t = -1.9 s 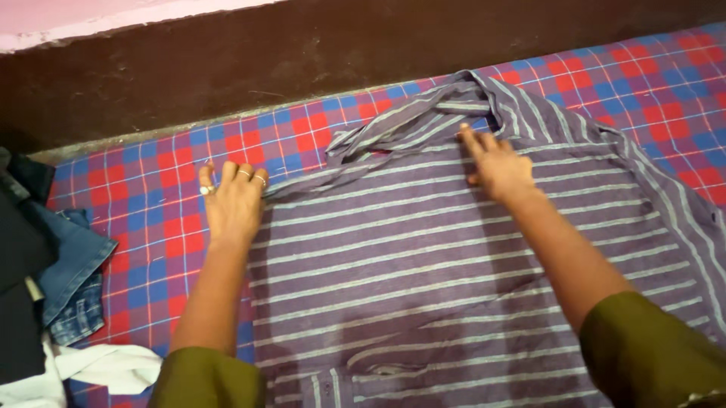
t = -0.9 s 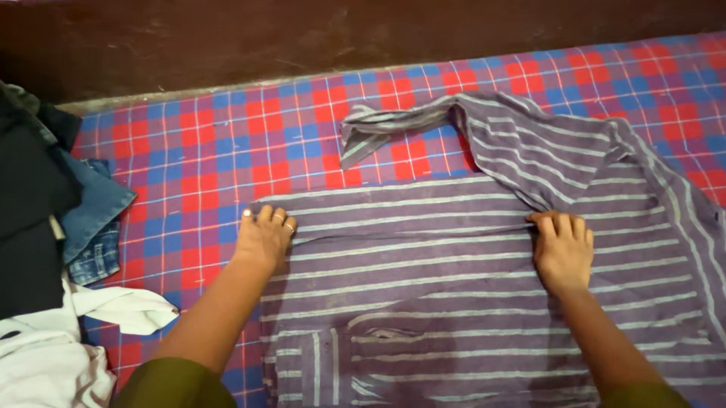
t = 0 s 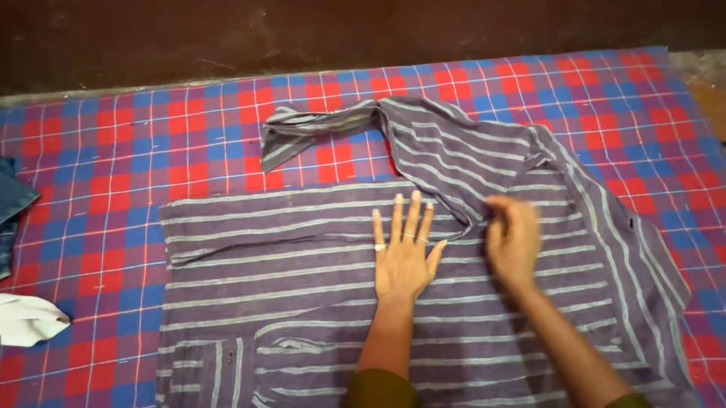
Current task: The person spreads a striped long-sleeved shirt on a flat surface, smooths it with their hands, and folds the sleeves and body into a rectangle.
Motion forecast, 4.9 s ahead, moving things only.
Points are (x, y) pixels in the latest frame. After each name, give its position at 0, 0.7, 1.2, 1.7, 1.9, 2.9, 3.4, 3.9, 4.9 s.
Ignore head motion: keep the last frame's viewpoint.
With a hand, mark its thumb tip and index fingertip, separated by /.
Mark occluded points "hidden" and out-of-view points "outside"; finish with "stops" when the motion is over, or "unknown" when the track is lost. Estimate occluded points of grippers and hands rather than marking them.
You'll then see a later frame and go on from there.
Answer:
left hand: (445, 241)/(427, 202) (445, 251)/(444, 236) (447, 258)/(444, 237) (445, 257)/(439, 228) (446, 256)/(436, 219) (317, 205)/(306, 163) (279, 157)/(275, 125) (220, 191)/(228, 165) (259, 244)/(253, 203)
right hand: (498, 218)/(494, 204) (549, 177)/(566, 155) (592, 190)/(596, 195) (546, 258)/(565, 241) (546, 259)/(565, 241) (474, 250)/(479, 232) (439, 213)/(437, 193) (519, 247)/(511, 219) (438, 273)/(432, 236)

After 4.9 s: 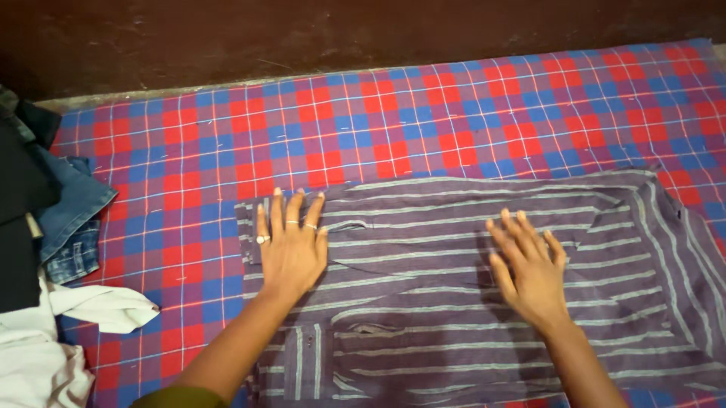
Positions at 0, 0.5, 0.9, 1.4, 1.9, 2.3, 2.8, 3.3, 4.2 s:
purple striped long-sleeved shirt: (476, 283) (471, 291) (471, 291) (471, 291) (471, 291) (456, 287) (482, 288) stops
left hand: (323, 239)/(317, 201) (323, 237)/(309, 200) (370, 239)/(378, 201) (497, 259)/(469, 231) (510, 271)/(486, 237) (519, 271)/(505, 236) (515, 272)/(499, 237) (556, 286)/(538, 237) (559, 288)/(575, 253)
right hand: (496, 265)/(491, 230) (484, 244)/(493, 211) (485, 243)/(495, 211) (485, 238)/(489, 212) (597, 229)/(598, 229) (634, 169)/(636, 183) (617, 284)/(644, 254) (604, 279)/(631, 251) (603, 279)/(629, 251)

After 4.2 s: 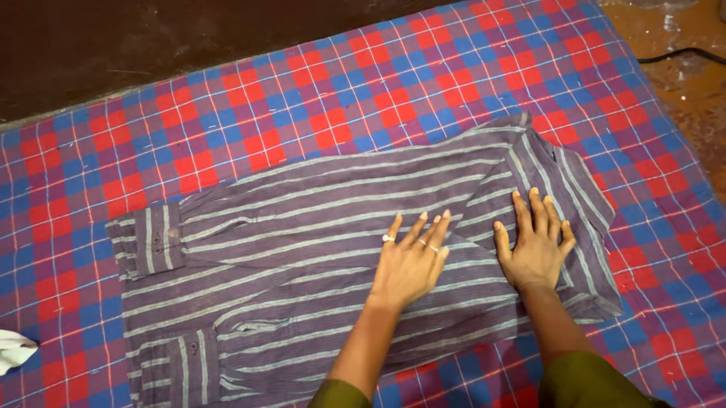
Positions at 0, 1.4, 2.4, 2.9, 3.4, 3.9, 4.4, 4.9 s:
purple striped long-sleeved shirt: (365, 258) (365, 258) (370, 272) (335, 268) (375, 272) (363, 270) stops
left hand: (443, 242)/(449, 206) (458, 246)/(456, 203) (321, 182)/(305, 168) (207, 205)/(182, 193) (174, 242)/(173, 257) (175, 272)/(139, 287) (290, 231)/(266, 199) (290, 221)/(258, 195)
right hand: (495, 225)/(516, 194) (473, 177)/(483, 142) (444, 162)/(449, 149) (387, 266)/(389, 219) (426, 261)/(398, 232) (433, 268)/(402, 235) (428, 201)/(432, 166) (419, 184)/(420, 152)

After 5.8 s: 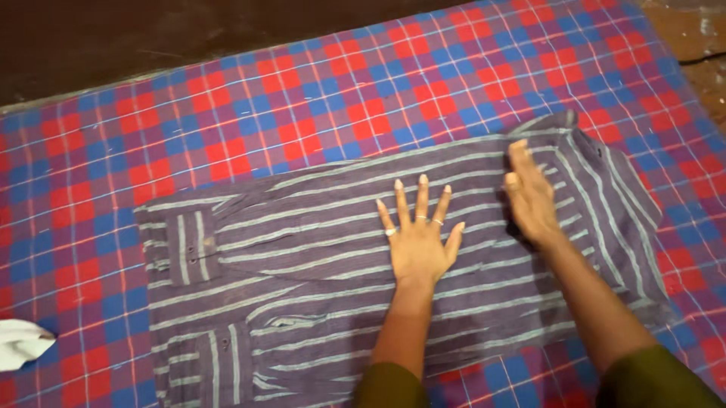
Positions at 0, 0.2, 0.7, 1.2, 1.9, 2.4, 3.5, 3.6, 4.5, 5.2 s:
left hand: (466, 225)/(450, 186) (461, 226)/(447, 186) (459, 224)/(446, 185) (456, 231)/(441, 192) (475, 274)/(469, 232) (471, 268)/(468, 228) (486, 248)/(504, 226) (472, 262)/(471, 238) (469, 276)/(479, 245) (476, 278)/(483, 242)
right hand: (510, 176)/(514, 146) (596, 190)/(606, 163) (575, 202)/(590, 171) (515, 278)/(520, 243) (625, 287)/(665, 269) (598, 319)/(619, 296) (608, 282)/(609, 264) (588, 261)/(602, 241) (491, 274)/(499, 229) (489, 259)/(503, 217)

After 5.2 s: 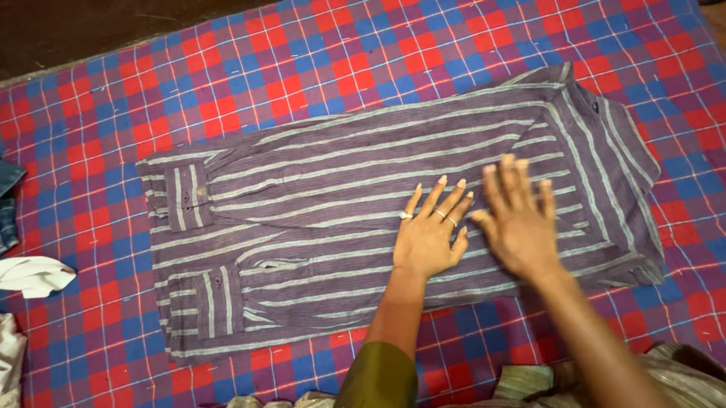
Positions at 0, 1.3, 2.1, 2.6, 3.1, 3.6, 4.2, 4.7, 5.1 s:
left hand: (463, 230)/(470, 195) (278, 249)/(264, 219) (194, 206)/(177, 229) (194, 223)/(180, 222) (193, 221)/(180, 219) (225, 223)/(197, 197) (248, 202)/(237, 171) (300, 198)/(279, 164) (297, 196)/(277, 161)
right hand: (476, 212)/(491, 169) (334, 227)/(339, 192) (338, 230)/(346, 195) (337, 231)/(345, 195) (338, 231)/(346, 196) (336, 231)/(344, 196) (335, 228)/(343, 193) (334, 230)/(341, 195) (339, 197)/(349, 161)

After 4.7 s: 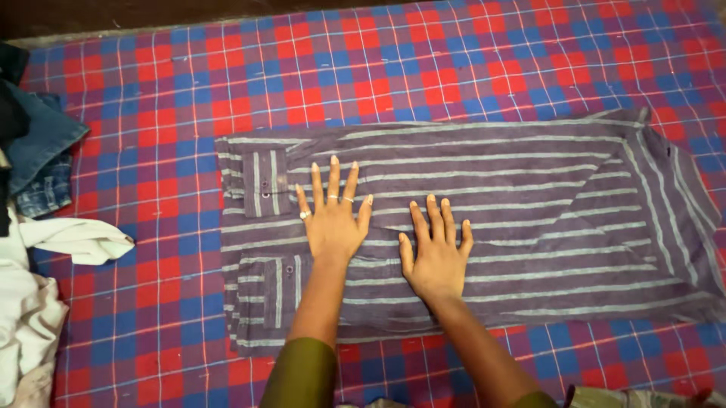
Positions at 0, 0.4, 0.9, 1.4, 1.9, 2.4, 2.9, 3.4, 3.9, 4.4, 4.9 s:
left hand: (370, 203)/(355, 166) (367, 200)/(355, 163) (365, 201)/(354, 163) (364, 201)/(352, 164) (365, 200)/(352, 162) (365, 198)/(352, 161) (379, 228)/(355, 189) (277, 247)/(251, 214) (391, 238)/(386, 206) (390, 246)/(383, 211) (390, 247)/(385, 213)
right hand: (402, 238)/(414, 205) (408, 207)/(422, 173) (412, 193)/(426, 152) (566, 161)/(595, 142) (424, 166)/(431, 132) (407, 247)/(415, 209) (396, 259)/(400, 221) (396, 262)/(400, 223) (392, 254)/(403, 211) (589, 251)/(616, 223) (476, 257)/(484, 214)

